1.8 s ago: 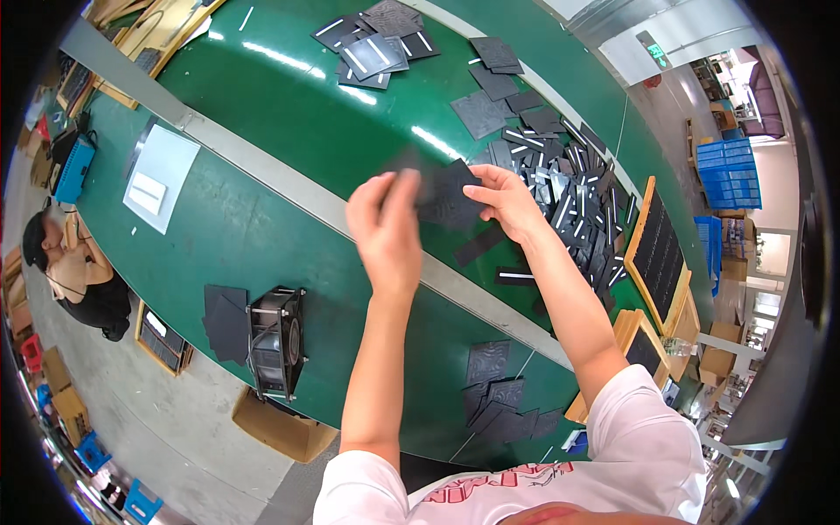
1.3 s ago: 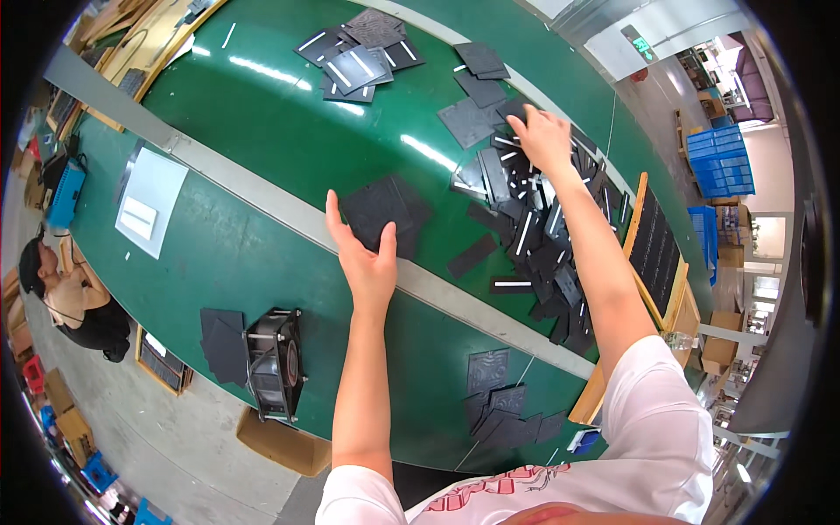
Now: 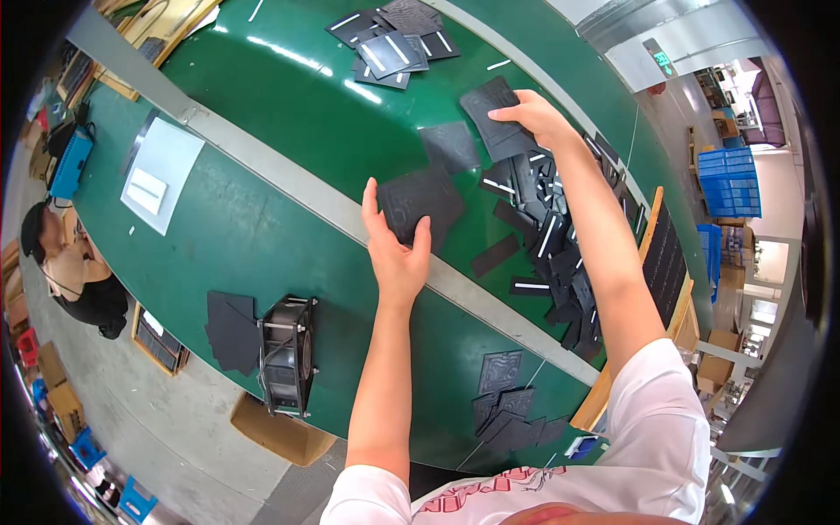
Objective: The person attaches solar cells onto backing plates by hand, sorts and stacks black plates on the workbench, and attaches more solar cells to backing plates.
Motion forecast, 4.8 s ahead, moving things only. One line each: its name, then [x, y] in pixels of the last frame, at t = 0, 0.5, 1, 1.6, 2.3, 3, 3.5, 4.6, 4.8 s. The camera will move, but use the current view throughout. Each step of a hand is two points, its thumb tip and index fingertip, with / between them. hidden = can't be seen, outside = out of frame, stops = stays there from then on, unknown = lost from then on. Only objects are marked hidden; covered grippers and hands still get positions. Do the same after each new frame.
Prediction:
small stack of black backing plates: [419, 206] [421, 201] [434, 295] [502, 414] [522, 417] stops
bunch of dark square plates: [496, 118] [444, 146] [494, 286] [513, 394] hidden hidden hidden hidden hidden
grey patterned backing plate: [449, 147] [464, 174] hidden hidden hidden hidden hidden hidden hidden
pile of black plates with white tape: [392, 43] [392, 43] [392, 43] [392, 43] [392, 43] [390, 44] [378, 82] [353, 107] [348, 121]
left hand: [427, 220]/[370, 179] [427, 217]/[377, 176] [423, 301]/[402, 264] [485, 447]/[500, 404] [458, 340]/[432, 288] [453, 332]/[424, 286] [455, 329]/[427, 288] [418, 193]/[367, 165] [417, 192]/[366, 165]
right hand: [491, 111]/[491, 102] [444, 152]/[474, 114] [497, 279]/[487, 239] [504, 400]/[514, 360] [516, 254]/[516, 221] [411, 18]/[446, 13] [384, 74]/[414, 16] [358, 103]/[368, 79] [348, 99]/[377, 75]

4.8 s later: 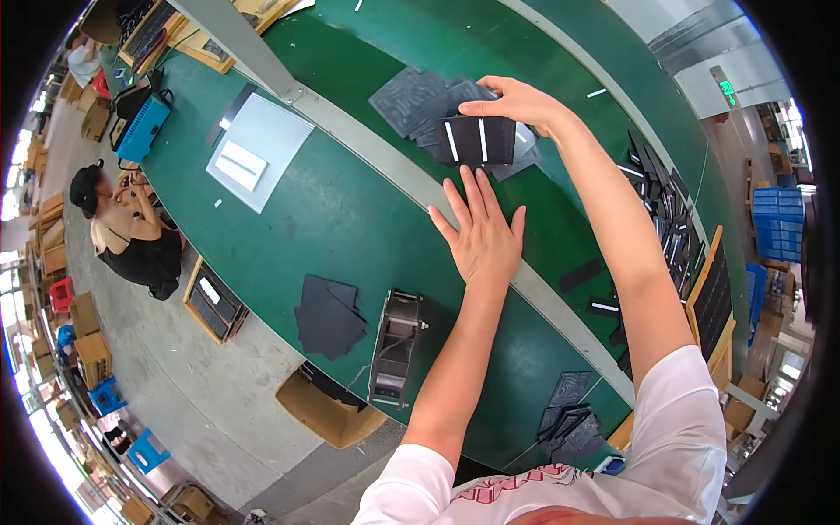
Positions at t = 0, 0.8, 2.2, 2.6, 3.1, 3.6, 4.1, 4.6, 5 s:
pile of black plates with white tape: [459, 127] [479, 144] [497, 359] [497, 359] [497, 359] [489, 360] [503, 380] [526, 379] [550, 408]
left hand: [520, 207]/[476, 174] [487, 140]/[430, 126] [523, 410]/[519, 402] [541, 445]/[547, 434] [547, 433]/[553, 418] [495, 377]/[503, 349] [514, 415]/[515, 386] [524, 426]/[533, 399] [519, 421]/[513, 384]
right hand: [464, 107]/[486, 86] [497, 160]/[486, 130] [565, 434]/[579, 417] [599, 437]/[607, 431] [606, 438]/[612, 431] [520, 415]/[542, 387] [574, 388]/[581, 374] [561, 347]/[561, 341] [594, 424]/[602, 421]

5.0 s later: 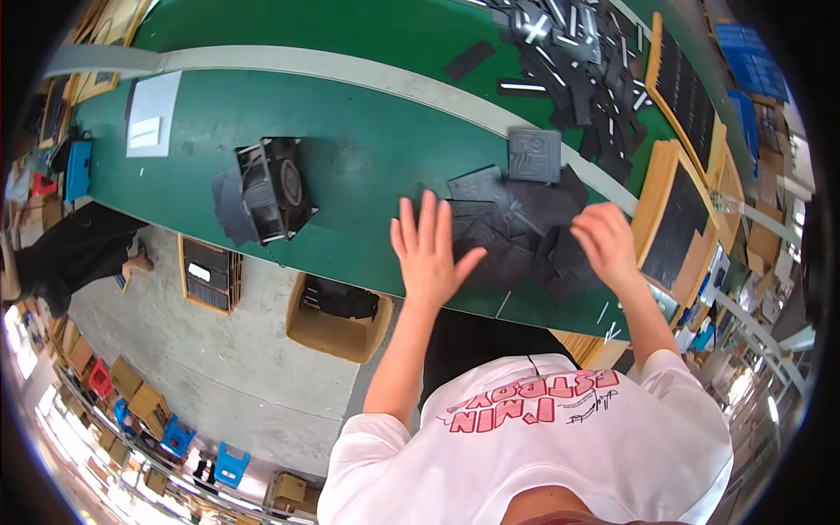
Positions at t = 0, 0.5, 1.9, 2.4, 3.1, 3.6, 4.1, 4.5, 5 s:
pile of black plates with white tape: [512, 223] [532, 221] [553, 245] stops
black backing plate with two tape strips: hidden hidden [495, 205] [545, 315] [597, 354] [626, 328] [640, 336] [636, 360] [636, 360]
small yellowish cutter: hidden hidden hidden hidden [668, 334] [663, 318] [651, 357] [639, 377] [646, 372]
left hand: [483, 249]/[448, 202] [498, 228]/[487, 190] [502, 224]/[472, 195] [540, 318]/[537, 310] [597, 359]/[601, 351] [623, 339]/[627, 329] [638, 350]/[642, 343] [630, 370]/[635, 363] [630, 370]/[633, 361]
right hand: [576, 229]/[582, 222] [563, 218]/[572, 196] [543, 186]/[522, 184] [588, 302]/[586, 295] [624, 351]/[624, 348] [652, 311]/[658, 308] [634, 342]/[648, 343] [623, 362]/[637, 363] [639, 360]/[641, 356]

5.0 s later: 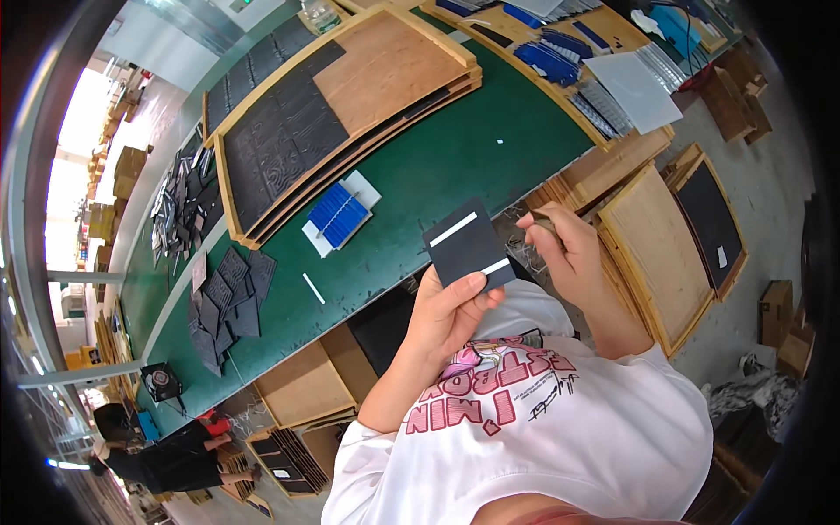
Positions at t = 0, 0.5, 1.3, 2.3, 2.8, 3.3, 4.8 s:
black backing plate with two tape strips: [469, 248] [394, 259] [441, 238] [446, 256] [415, 246] [375, 238] [318, 297]
small yellowish cutter: [542, 222] [528, 102] hidden hidden hidden hidden [352, 271]
left hand: [476, 277]/[477, 253] [405, 284]/[401, 255] [386, 225]/[463, 210] [412, 205]/[465, 205] [388, 227]/[421, 216] [370, 257]/[361, 200] [275, 300]/[304, 253]
right hand: [534, 222]/[529, 212] [523, 116]/[529, 123] [450, 217]/[471, 186] [441, 269]/[460, 238] [428, 312]/[437, 281] [475, 302]/[471, 281] [375, 274]/[343, 257]

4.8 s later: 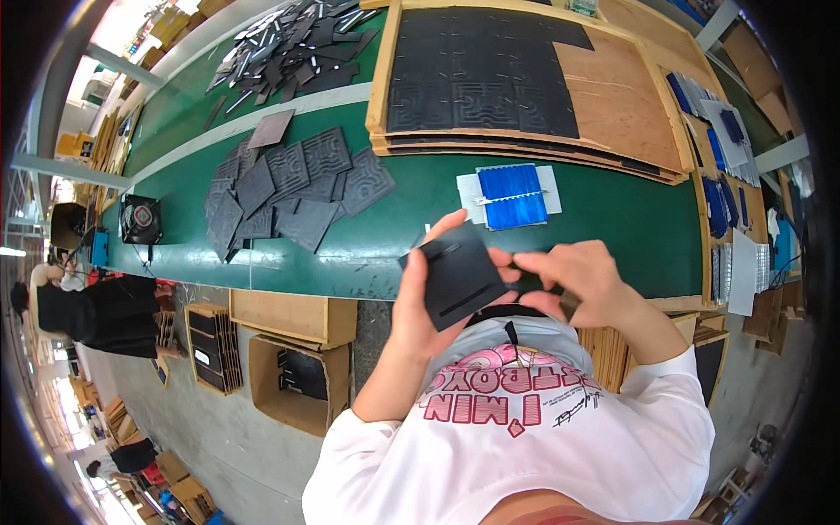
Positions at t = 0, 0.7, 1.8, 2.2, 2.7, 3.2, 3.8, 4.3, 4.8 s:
black backing plate with two tape strips: [455, 274] [445, 245] [495, 222] [494, 222] [492, 222] [493, 221] [500, 224] [507, 219] [507, 217]
small yellowish cutter: [564, 302] [546, 214] [563, 232] stops
blue solar cell string: [512, 197] [509, 201] [507, 215] stops
left hand: [404, 247]/[458, 210] [459, 316]/[427, 194] [511, 270]/[475, 175] unknown
right hand: [528, 289]/[522, 258] [525, 237]/[511, 174] [515, 264]/[511, 185] stops

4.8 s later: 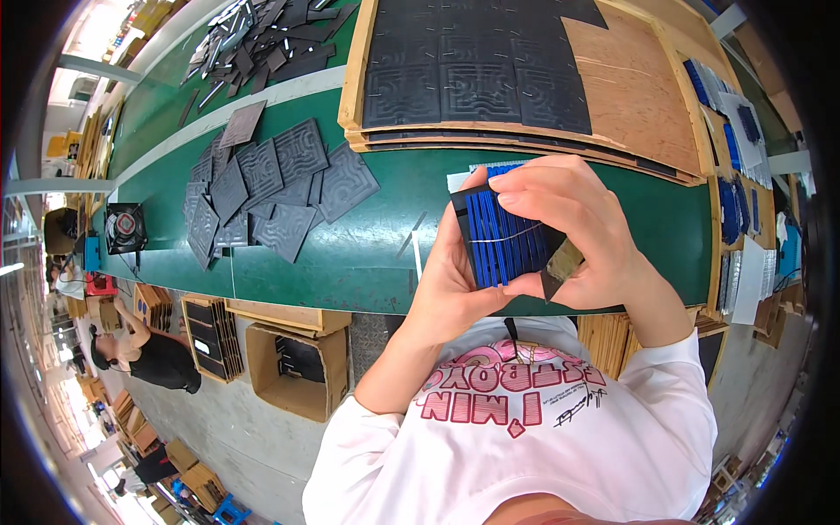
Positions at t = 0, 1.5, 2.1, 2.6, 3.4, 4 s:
black backing plate with two tape strips: [504, 234] [508, 232] [500, 226] [498, 222] [499, 220] [498, 214]
small yellowish cutter: [563, 264] [563, 254] [578, 240] [577, 229] [578, 222] [566, 239]
blue solar cell string: [505, 236] [508, 232] [500, 226] [498, 222] [499, 220] [498, 214]
left hand: [529, 293]/[478, 171] [502, 269]/[478, 175] [501, 273]/[464, 171] [496, 275]/[457, 168] [498, 268]/[455, 166] [478, 240]/[451, 168]
right hand: [521, 258]/[505, 202] [525, 267]/[505, 192] [536, 263]/[527, 181] [532, 256]/[522, 208] [534, 242]/[523, 198] [524, 254]/[515, 173]

